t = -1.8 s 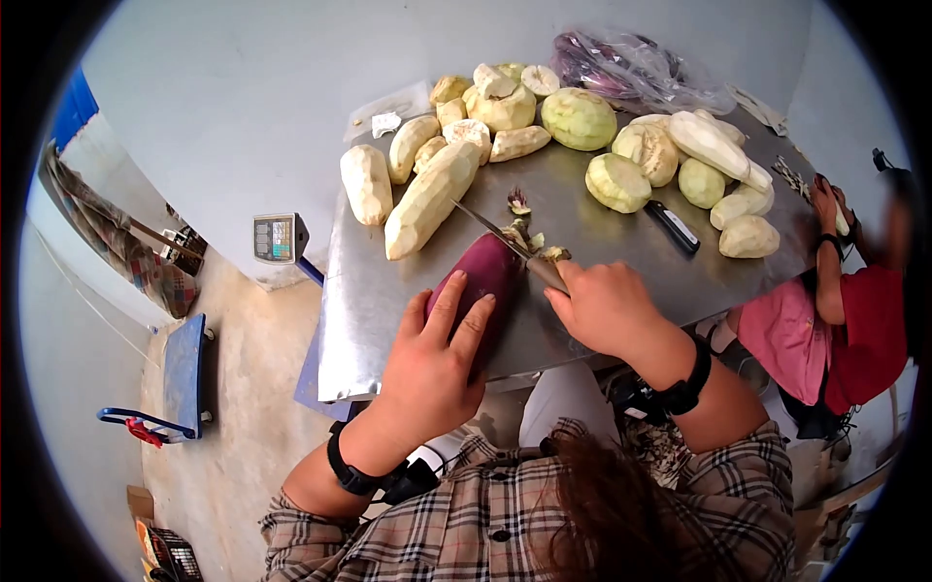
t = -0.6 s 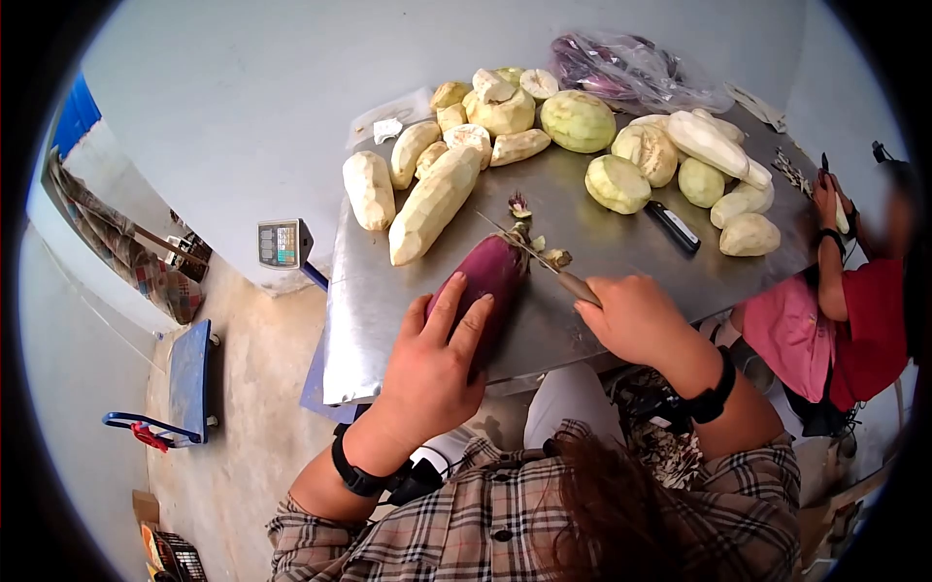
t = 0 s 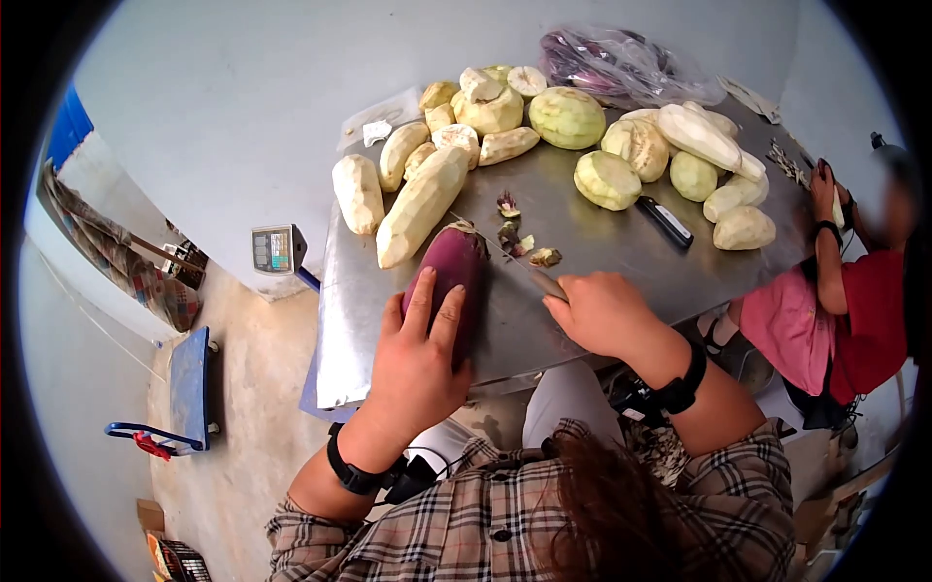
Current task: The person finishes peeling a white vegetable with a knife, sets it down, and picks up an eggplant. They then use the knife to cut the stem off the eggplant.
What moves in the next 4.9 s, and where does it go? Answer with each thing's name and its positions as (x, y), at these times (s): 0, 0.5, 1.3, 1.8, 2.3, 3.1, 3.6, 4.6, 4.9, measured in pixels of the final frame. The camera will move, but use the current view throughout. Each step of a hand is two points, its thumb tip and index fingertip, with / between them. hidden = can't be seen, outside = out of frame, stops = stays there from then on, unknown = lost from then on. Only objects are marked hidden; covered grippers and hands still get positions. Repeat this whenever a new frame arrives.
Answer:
purple eggplant: (447, 288) (447, 288) (435, 291) (415, 294) (428, 304) (428, 291) (433, 290) stops
knife with a wooden handle: (533, 272) (516, 256) (518, 244) (524, 245) (517, 278) (514, 283) (501, 254) (494, 234) (506, 244)
left hand: (455, 361)/(466, 291) (453, 359)/(460, 289) (429, 357)/(419, 280) (416, 358)/(394, 284) (421, 340)/(416, 281) (443, 355)/(442, 279) (448, 351)/(445, 279) (449, 361)/(457, 291) (444, 358)/(444, 283)
right hand: (549, 303)/(570, 304) (530, 284)/(551, 292) (541, 260)/(548, 284) (544, 268)/(547, 283) (562, 326)/(556, 285) (562, 337)/(542, 290) (541, 297)/(527, 256) (526, 265)/(516, 236) (543, 276)/(531, 246)

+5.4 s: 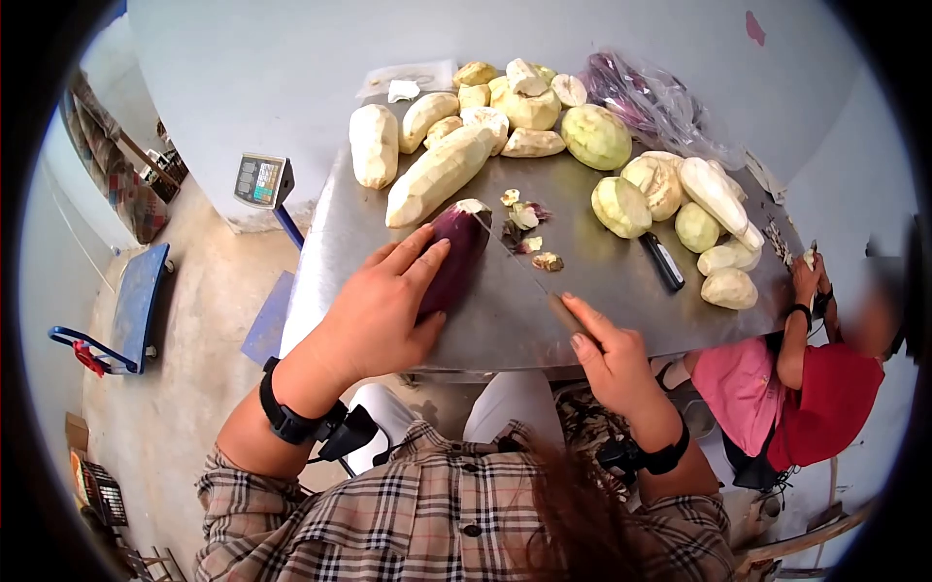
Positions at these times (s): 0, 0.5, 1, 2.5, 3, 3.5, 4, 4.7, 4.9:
purple eggplant: (449, 263) (456, 274) (456, 270) (454, 259) (459, 267) (444, 260) (427, 260) (433, 270) (436, 271)
knife with a wooden handle: (542, 287) (541, 286) (524, 254) (524, 253) (526, 251) (557, 247) (559, 256) stops
left hand: (434, 327)/(447, 245) (437, 341)/(456, 252) (438, 334)/(447, 246) (433, 321)/(446, 237) (440, 322)/(455, 241) (419, 312)/(425, 229) (404, 312)/(392, 230) (401, 347)/(394, 251) (403, 347)/(397, 251)
right hand: (575, 336)/(568, 295) (573, 347)/(571, 301) (550, 300)/(545, 264) (552, 290)/(544, 261) (547, 296)/(545, 260) (577, 285)/(572, 255) (582, 307)/(585, 269) (584, 318)/(586, 280) (585, 317)/(587, 280)

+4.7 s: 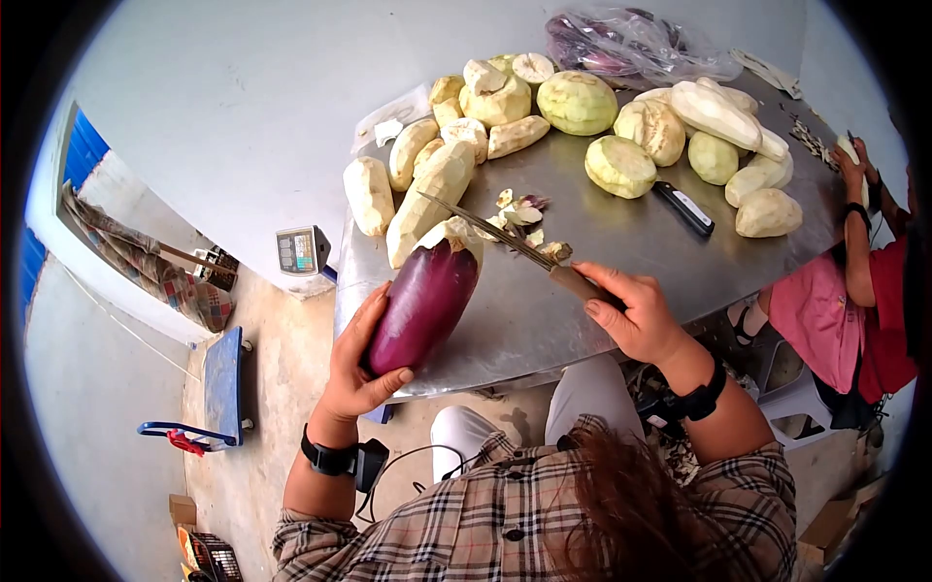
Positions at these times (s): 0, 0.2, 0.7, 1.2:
purple eggplant: (424, 300) (426, 300) (427, 296) (443, 311)
knife with a wooden handle: (533, 255) (535, 251) (536, 252) (553, 253)
left hand: (412, 377)/(385, 294) (413, 376)/(387, 293) (413, 358)/(416, 298) (429, 380)/(416, 287)

